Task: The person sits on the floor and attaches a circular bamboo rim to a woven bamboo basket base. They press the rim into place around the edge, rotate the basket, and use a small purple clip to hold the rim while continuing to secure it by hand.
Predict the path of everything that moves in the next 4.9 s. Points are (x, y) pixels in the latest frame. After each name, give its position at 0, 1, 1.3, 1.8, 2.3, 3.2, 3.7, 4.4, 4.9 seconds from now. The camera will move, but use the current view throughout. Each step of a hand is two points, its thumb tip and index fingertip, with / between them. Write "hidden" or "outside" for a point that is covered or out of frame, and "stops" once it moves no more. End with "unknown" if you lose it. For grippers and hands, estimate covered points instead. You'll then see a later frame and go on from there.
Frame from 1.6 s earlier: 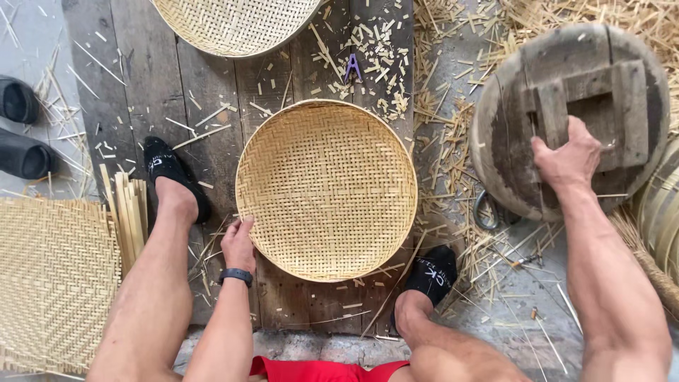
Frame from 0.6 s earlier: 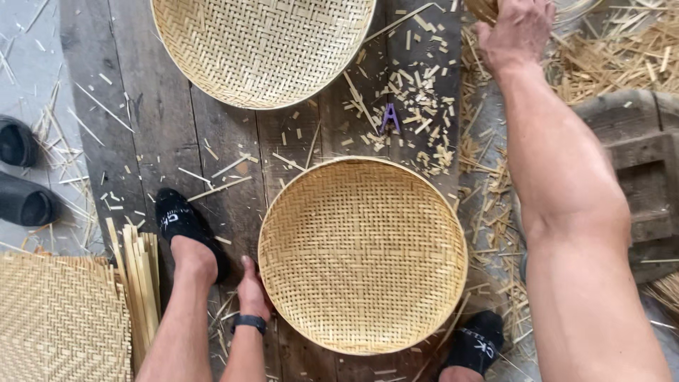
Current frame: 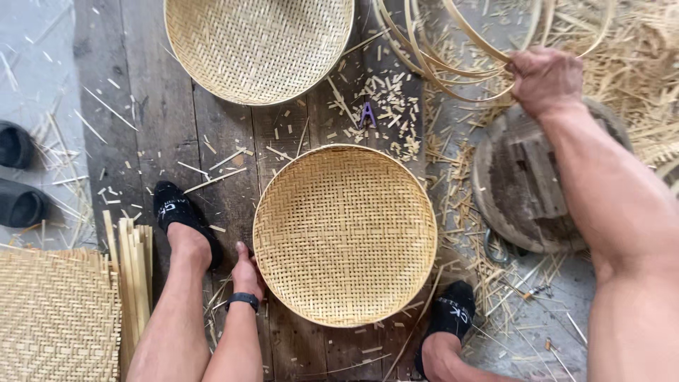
round woven bamboo basket: (345, 236) (342, 243) (342, 243) (342, 243) (342, 243) (343, 225) (338, 221) (328, 218) (341, 227)
thin bamboo rim hoop: (527, 16) (360, 246) (368, 248) (362, 239) (361, 238) (356, 239) (358, 240) (346, 232) (340, 226)
small purple clip: (367, 115) (367, 115) (367, 115) (367, 115) (367, 115) (367, 115) (366, 102) (318, 141) (260, 165)
bunch of thin bamboo hoops: (462, 37) (457, 60) stops
left hand: (241, 243)/(266, 248) (247, 242)/(246, 226) (252, 222)/(246, 211) (292, 187)/(290, 163) (291, 180)/(288, 165) (313, 158)/(315, 148) (316, 157)/(320, 151) (312, 146)/(316, 142) (311, 335)/(304, 295)
right hand: (515, 60)/(515, 73) (436, 192)/(439, 184) (441, 191)/(443, 187) (440, 212)/(444, 205) (438, 222)/(442, 211) (401, 148)/(416, 131) (374, 114)/(377, 104) (346, 165)/(338, 146) (379, 326)/(377, 301)

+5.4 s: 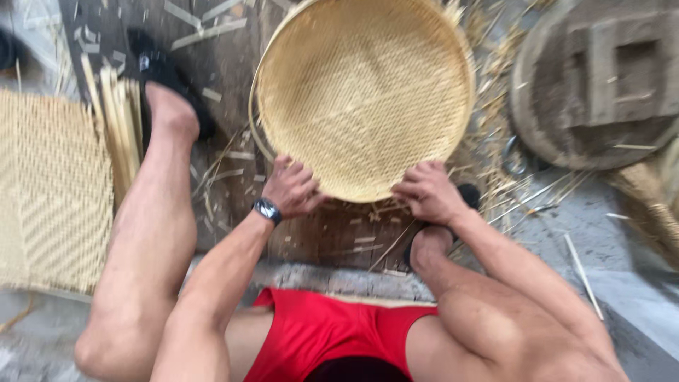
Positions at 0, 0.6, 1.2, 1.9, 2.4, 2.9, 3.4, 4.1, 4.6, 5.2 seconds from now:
round woven bamboo basket: (365, 93) (367, 95) (365, 88) (370, 83) (372, 87) (380, 120) (375, 115) stops
thin bamboo rim hoop: (359, 101) (362, 102) (362, 90) (366, 86) (368, 88) (378, 121) (364, 131) (407, 289) (396, 272) (400, 281)
small purple clip: (273, 11) (273, 11) (273, 11) (273, 11) (273, 11) (352, 4) (381, 77) stops
left hand: (327, 195)/(313, 188) (329, 200)/(309, 188) (320, 196)/(310, 177) (333, 190)/(319, 170) (277, 47)/(274, 33) (322, 32)/(321, 26) (341, 48)/(348, 44) (405, 291)/(400, 299) (399, 281)/(404, 290) (399, 290)/(398, 302)
right hand: (399, 198)/(396, 191) (395, 198)/(402, 185) (425, 179)/(411, 172) (400, 190)/(395, 182) (394, 189)/(394, 165) (351, 3)/outside (397, 66)/(411, 11) (427, 313)/(436, 291) (429, 303)/(426, 281) (421, 316)/(427, 295)

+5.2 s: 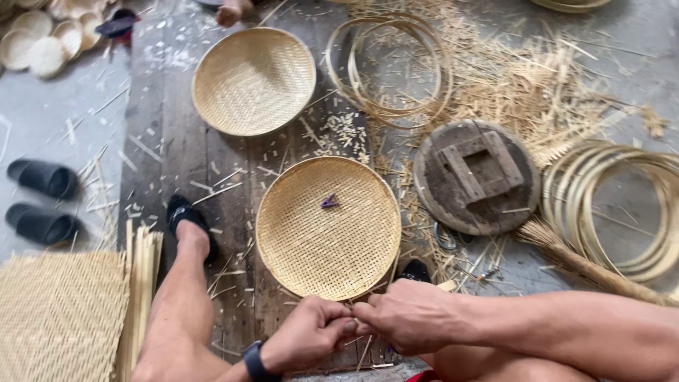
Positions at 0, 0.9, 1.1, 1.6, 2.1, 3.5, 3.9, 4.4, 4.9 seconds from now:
thin bamboo rim hoop: (351, 312) (306, 204) (314, 189) (336, 235) (334, 235) (332, 230) stops
left hand: (354, 323)/(356, 336) (175, 188)/(178, 175) (203, 133)/(205, 125) (292, 180)/(290, 177) (300, 178)/(298, 172) (300, 176)/(299, 175) (297, 284)/(293, 263) (300, 304)/(288, 291) (299, 300)/(288, 293)
right hand: (370, 333)/(372, 316) (432, 144)/(435, 132) (444, 132)/(447, 133) (398, 192)/(397, 186) (398, 203)/(399, 198) (308, 175)/(303, 161) (343, 314)/(343, 299) (345, 308)/(352, 301) (359, 302)/(359, 297)

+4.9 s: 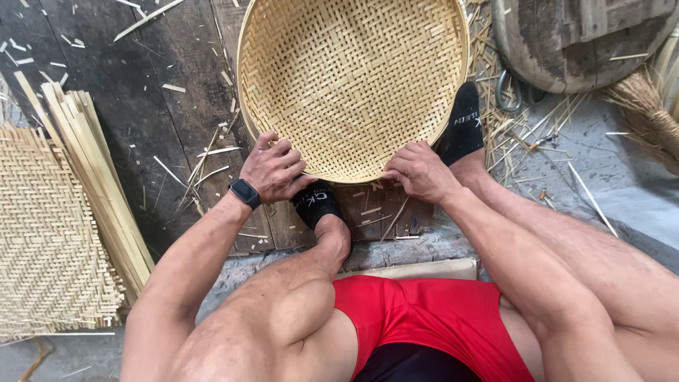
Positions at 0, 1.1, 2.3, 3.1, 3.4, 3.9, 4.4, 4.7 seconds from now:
left hand: (314, 177)/(298, 167) (300, 175)/(284, 154) (318, 175)/(297, 166) (308, 182)/(287, 162) (309, 178)/(286, 160) (309, 174)/(286, 157) (312, 177)/(289, 157) (333, 183)/(307, 174)
right hand: (389, 176)/(388, 171) (402, 178)/(389, 163) (380, 183)/(385, 169) outside outside outside outside outside

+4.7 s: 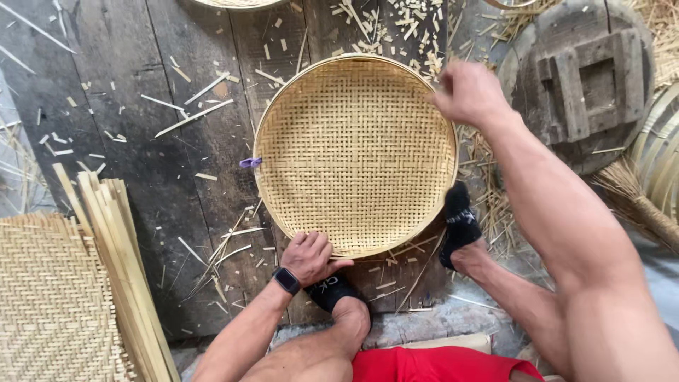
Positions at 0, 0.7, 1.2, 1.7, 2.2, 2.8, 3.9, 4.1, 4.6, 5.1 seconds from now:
round woven bamboo basket: (355, 156) (354, 155) (353, 153) (352, 151) (352, 148) (353, 145) (358, 140) (358, 139) (360, 142) (358, 145)
thin bamboo rim hoop: (355, 156) (354, 155) (353, 153) (352, 151) (352, 148) (353, 145) (358, 140) (358, 139) (360, 142) (358, 145)
left hand: (348, 262)/(323, 252) (349, 261)/(325, 251) (351, 260)/(325, 251) (351, 258)/(325, 250) (352, 254)/(327, 246) (351, 253)/(325, 242) (329, 246)/(314, 233) (327, 246)/(314, 233) (322, 244)/(310, 234) (319, 244)/(311, 239)
right hand: (424, 97)/(439, 91) (445, 111)/(440, 113) (452, 138)/(445, 143) (440, 151)/(462, 160) (444, 151)/(459, 157) (446, 131)/(457, 133) (342, 248)/(348, 246) (339, 250)/(343, 244) (330, 246)/(339, 247) (360, 248)/(356, 243)

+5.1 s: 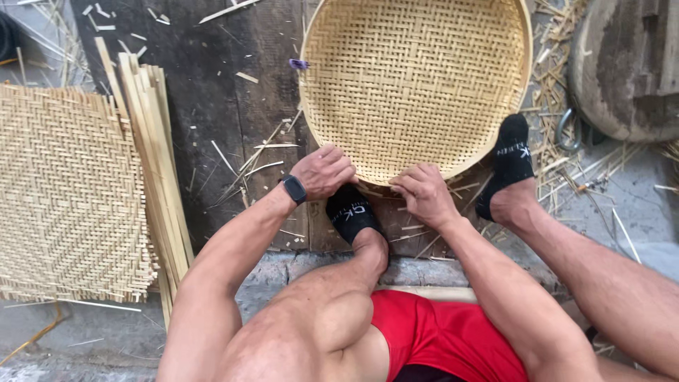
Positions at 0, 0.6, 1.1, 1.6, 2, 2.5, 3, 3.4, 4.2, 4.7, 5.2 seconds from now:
round woven bamboo basket: (416, 72) (413, 79) (414, 69) (419, 75) (418, 68) (416, 73) (413, 76) (413, 83) (410, 93) (411, 90) (402, 88)
thin bamboo rim hoop: (416, 72) (413, 79) (414, 69) (419, 75) (418, 68) (416, 73) (413, 76) (413, 83) (410, 93) (411, 90) (402, 88)
left hand: (354, 178)/(346, 171) (350, 179)/(354, 171) (364, 187)/(367, 177) (363, 183)/(351, 172) (356, 181)/(350, 170) (360, 177)/(347, 169) (357, 180)/(348, 171) (363, 183)/(354, 175) (364, 181)/(360, 174) (359, 182)/(351, 174) (361, 184)/(355, 178)
right hand: (396, 188)/(394, 183) (392, 189)/(396, 182) (374, 193)/(382, 176) (377, 187)/(383, 188) (370, 184)/(375, 182) (368, 184)/(376, 184) (395, 191)/(393, 184) (393, 190)/(393, 185) (391, 188)/(394, 182) (394, 197)/(399, 184) (380, 189)/(384, 184)

